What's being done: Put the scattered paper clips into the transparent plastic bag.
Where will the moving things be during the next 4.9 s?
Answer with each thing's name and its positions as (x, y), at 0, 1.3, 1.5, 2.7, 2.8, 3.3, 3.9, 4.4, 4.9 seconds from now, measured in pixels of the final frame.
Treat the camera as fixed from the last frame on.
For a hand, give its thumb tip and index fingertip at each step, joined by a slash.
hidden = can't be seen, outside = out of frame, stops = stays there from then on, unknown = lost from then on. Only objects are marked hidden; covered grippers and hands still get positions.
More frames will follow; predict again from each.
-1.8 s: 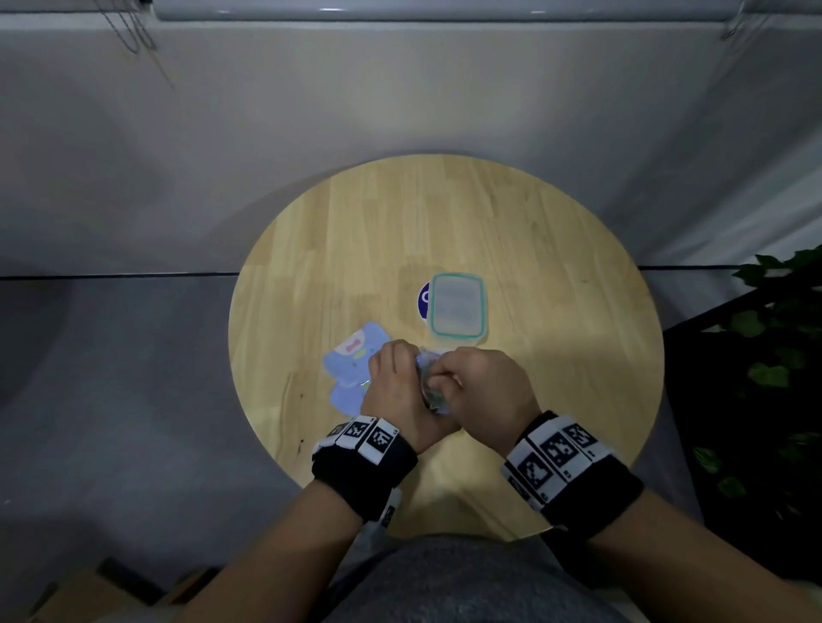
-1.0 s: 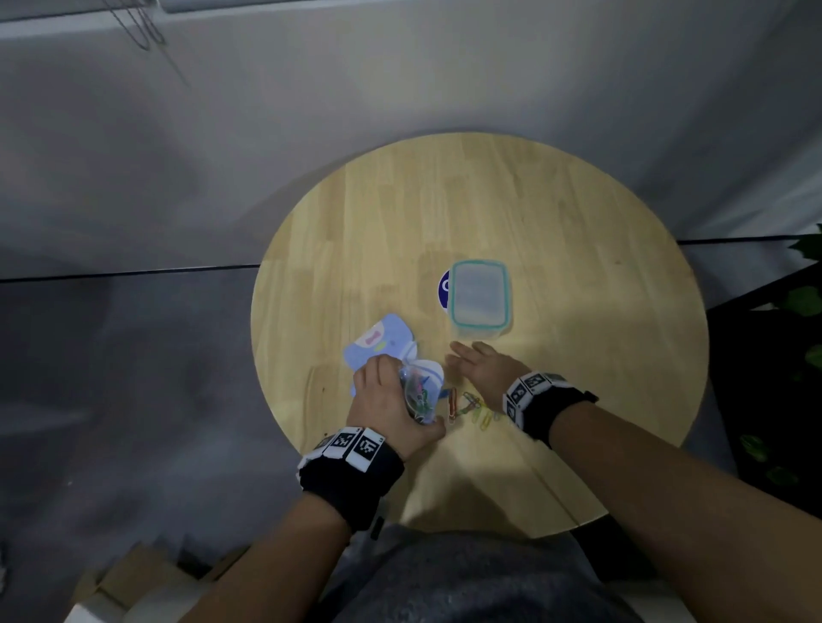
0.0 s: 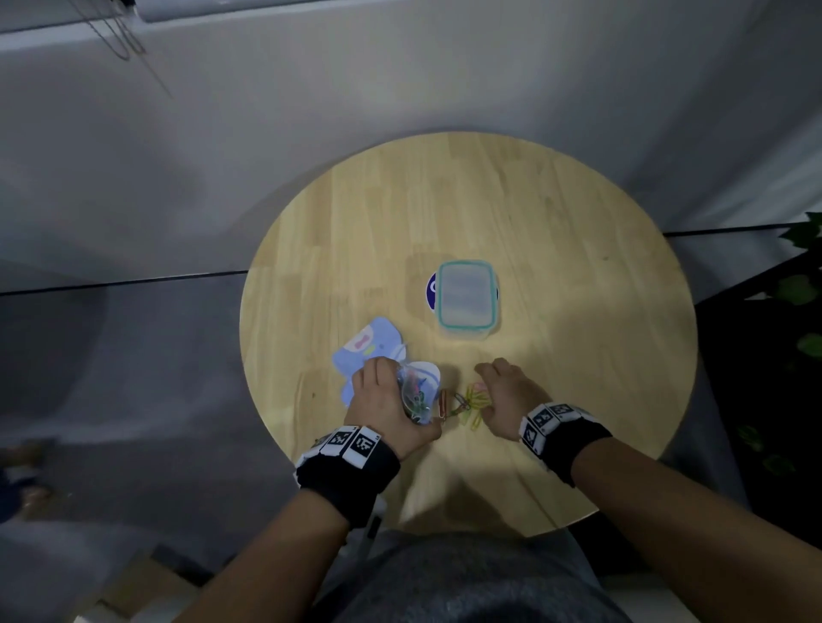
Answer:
transparent plastic zip bag: (419, 392) (457, 378) (473, 378) (470, 364) (471, 364) (446, 366) (416, 379) (418, 387) (418, 386)
bunch of colorful paper clips: (478, 399) (495, 372) (484, 362) (472, 364) (473, 364) (446, 366) hidden hidden hidden
left hand: (433, 421)/(398, 380) (462, 407)/(436, 362) (484, 409)/(454, 359) (488, 392)/(451, 348) (490, 395)/(453, 348) (467, 400)/(424, 351) (450, 404)/(397, 368) (441, 415)/(397, 377) (439, 413)/(397, 374)
right hand: (487, 412)/(481, 374) (505, 381)/(501, 377) (489, 366)/(493, 366) (493, 386)/(490, 348) (504, 388)/(497, 350) (514, 371)/(509, 364) (497, 409)/(495, 410) (496, 408)/(491, 399) (469, 403)/(467, 384)

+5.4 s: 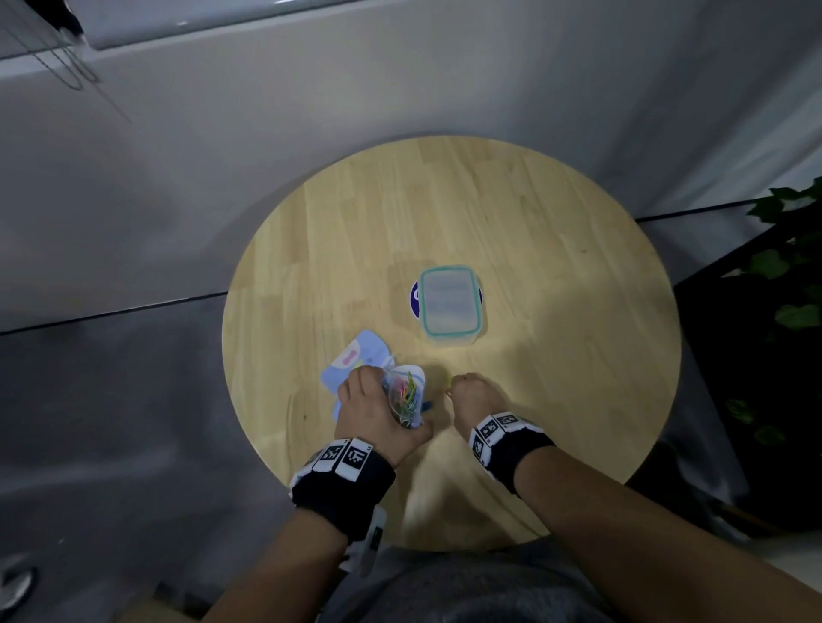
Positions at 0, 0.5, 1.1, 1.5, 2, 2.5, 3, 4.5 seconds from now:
transparent plastic zip bag: (405, 396) (434, 390) (443, 368) (449, 357) (449, 370) (450, 381) (470, 402) (374, 444)
small cluster of colorful paper clips: (448, 392) (458, 360) hidden hidden hidden hidden hidden hidden
left hand: (424, 424)/(382, 385) (457, 418)/(411, 375) (460, 369)/(433, 357) (469, 377)/(438, 341) (475, 402)/(470, 380) (472, 401)/(465, 384) (479, 384)/(472, 382) (385, 457)/(379, 430)
right hand: (466, 399)/(460, 388) (456, 366)/(460, 359) (445, 356)/(441, 357) (451, 374)/(446, 380) (463, 378)/(448, 356) (463, 380)/(436, 375) (468, 372)/(449, 379) (456, 395)/(453, 390)

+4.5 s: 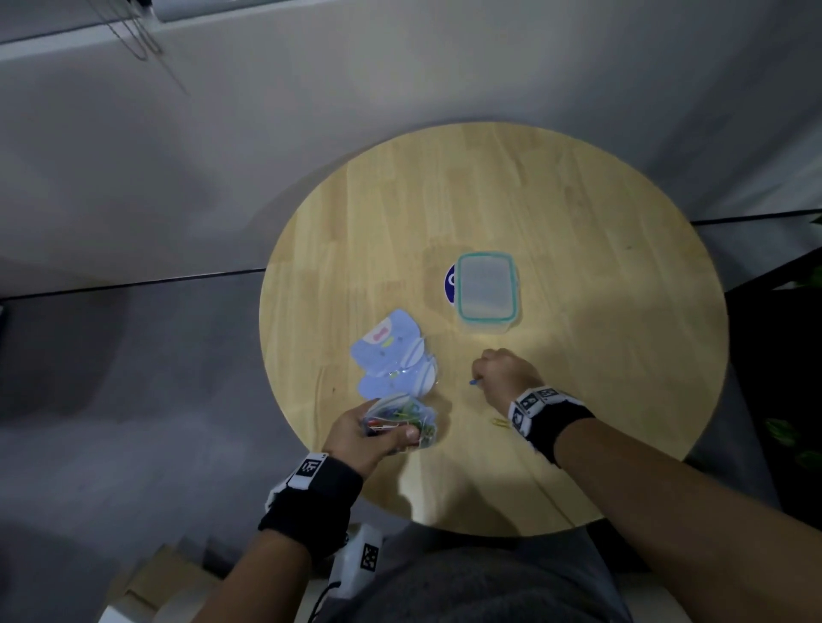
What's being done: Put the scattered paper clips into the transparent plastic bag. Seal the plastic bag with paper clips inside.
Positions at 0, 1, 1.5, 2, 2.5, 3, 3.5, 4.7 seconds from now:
transparent plastic zip bag: (402, 420) (439, 423) (458, 399) (444, 397) (437, 405) (433, 407) (432, 403) (453, 376)
left hand: (412, 434)/(409, 407) (454, 446)/(450, 409) (478, 427)/(470, 401) (459, 427)/(452, 386) (450, 433)/(446, 400) (450, 433)/(442, 402) (450, 427)/(442, 399) (472, 401)/(465, 367)
right hand: (485, 382)/(482, 377) (510, 416)/(502, 405) (465, 384)/(456, 379) (522, 407)/(523, 399) (520, 434)/(513, 408) (495, 406)/(487, 384) (491, 410)/(485, 393) (462, 348)/(456, 349)

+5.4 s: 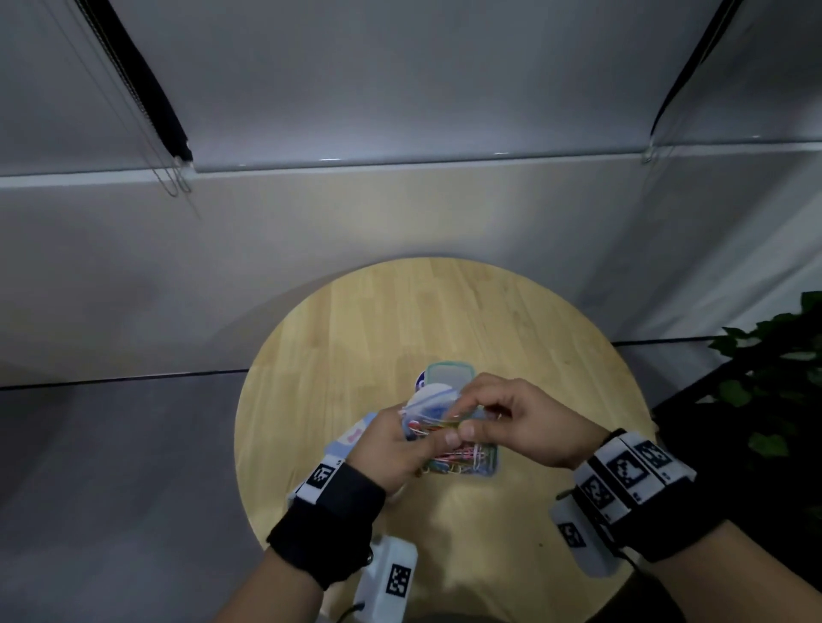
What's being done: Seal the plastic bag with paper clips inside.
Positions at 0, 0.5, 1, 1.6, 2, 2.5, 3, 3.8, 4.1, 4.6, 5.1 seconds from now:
left hand: (464, 432)/(464, 408) (453, 413)/(464, 396) (462, 404)/(465, 395) (450, 387)/(458, 381) (443, 388)/(450, 385) (460, 408)/(460, 388) (451, 401)/(453, 394) (453, 400)/(450, 399) (443, 392)/(440, 394) (451, 393)/(447, 399) (452, 406)/(451, 411)
right hand: (457, 429)/(447, 419) (473, 426)/(466, 407) (471, 423)/(470, 427) (459, 411)/(452, 395) (455, 415)/(440, 407) (460, 412)/(452, 410) (463, 426)/(464, 416) (466, 396)/(473, 406) (465, 390)/(472, 400) (468, 392)/(474, 404) (459, 406)/(464, 416)

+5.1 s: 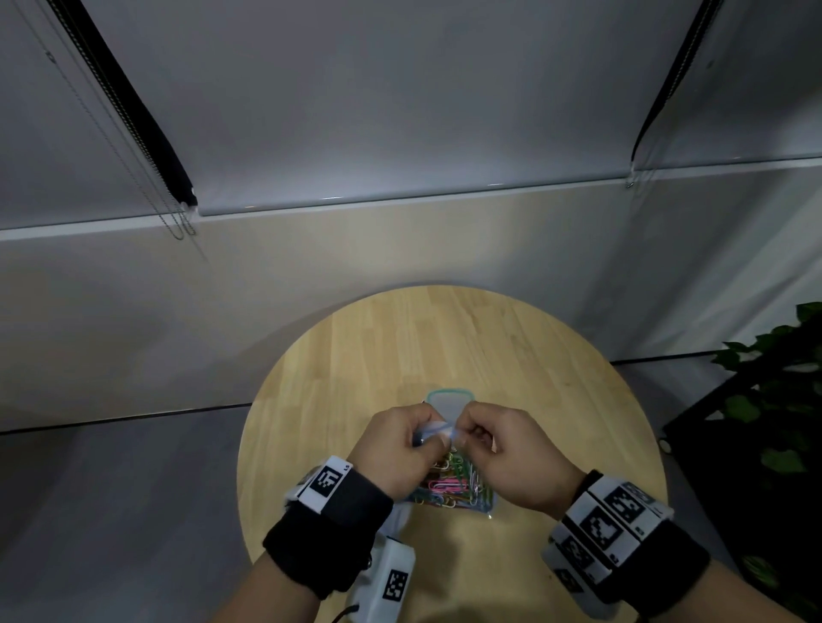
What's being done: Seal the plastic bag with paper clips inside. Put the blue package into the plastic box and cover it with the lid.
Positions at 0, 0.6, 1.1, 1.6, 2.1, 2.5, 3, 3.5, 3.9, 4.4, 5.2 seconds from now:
transparent plastic zip bag: (452, 475) (451, 472) (459, 468) (453, 472) (447, 481) (447, 481) (448, 467) (456, 471) (459, 485) (469, 494) (515, 475)
left hand: (447, 434)/(447, 439) (440, 437)/(437, 440) (426, 424)/(427, 432) (425, 420)/(425, 432) (429, 430)/(427, 442) (427, 435)/(428, 440) (435, 440)/(436, 442) (438, 439)/(419, 443) (438, 443)/(408, 458) (446, 462)/(437, 471) (439, 426)/(417, 412)
right hand: (454, 434)/(459, 443) (448, 435)/(457, 445) (464, 432)/(476, 440) (446, 431)/(455, 441) (436, 435)/(446, 449) (437, 439)/(445, 448) (453, 436)/(455, 443) (462, 438)/(483, 447) (485, 449)/(497, 462) (490, 476)/(495, 479) (538, 482)/(534, 483)

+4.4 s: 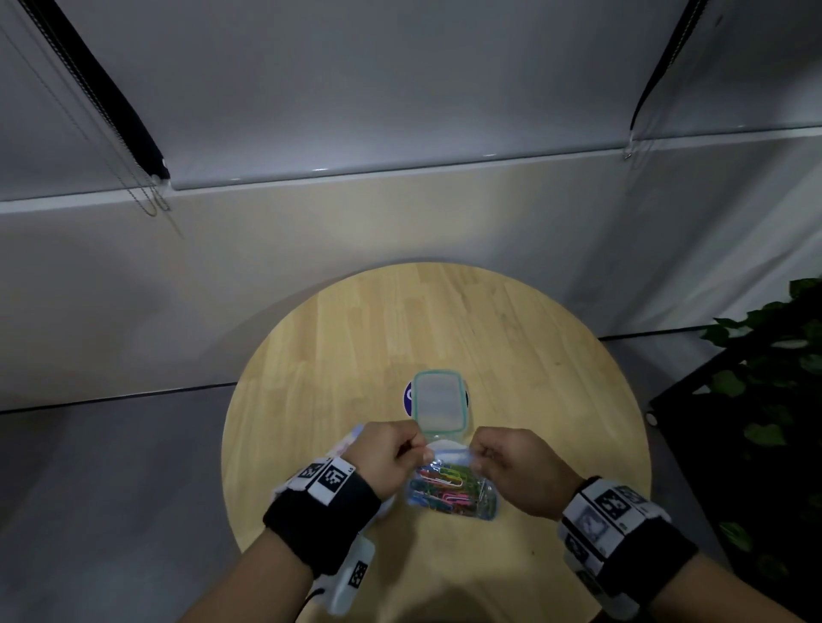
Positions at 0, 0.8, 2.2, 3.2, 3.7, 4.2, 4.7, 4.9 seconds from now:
transparent plastic zip bag: (451, 483) (501, 452) (501, 441) stops
light blue packages: (352, 443) (352, 443) (352, 443) (360, 466) (360, 476) (368, 482) (365, 479) (365, 465)
clear plastic box: (439, 406) (441, 388) (449, 517) (435, 509) stops
clear lid with teal rim: (439, 402) (441, 383) (444, 502) (433, 498) (436, 498) (431, 493) (473, 478) (507, 509)
left hand: (429, 449)/(419, 458) (426, 409)/(403, 395) (433, 547)/(409, 549) (356, 453)/(328, 428) (337, 458)/(337, 454) (366, 496)/(339, 465) (354, 482)/(347, 480) (347, 469)/(351, 463)
right hand: (473, 463)/(479, 466) (524, 463)/(520, 464) (457, 483)/(471, 474) (470, 506)/(476, 486) (472, 504)/(482, 497) (473, 503)/(482, 494) (523, 494)/(510, 471) (544, 495)/(517, 476)

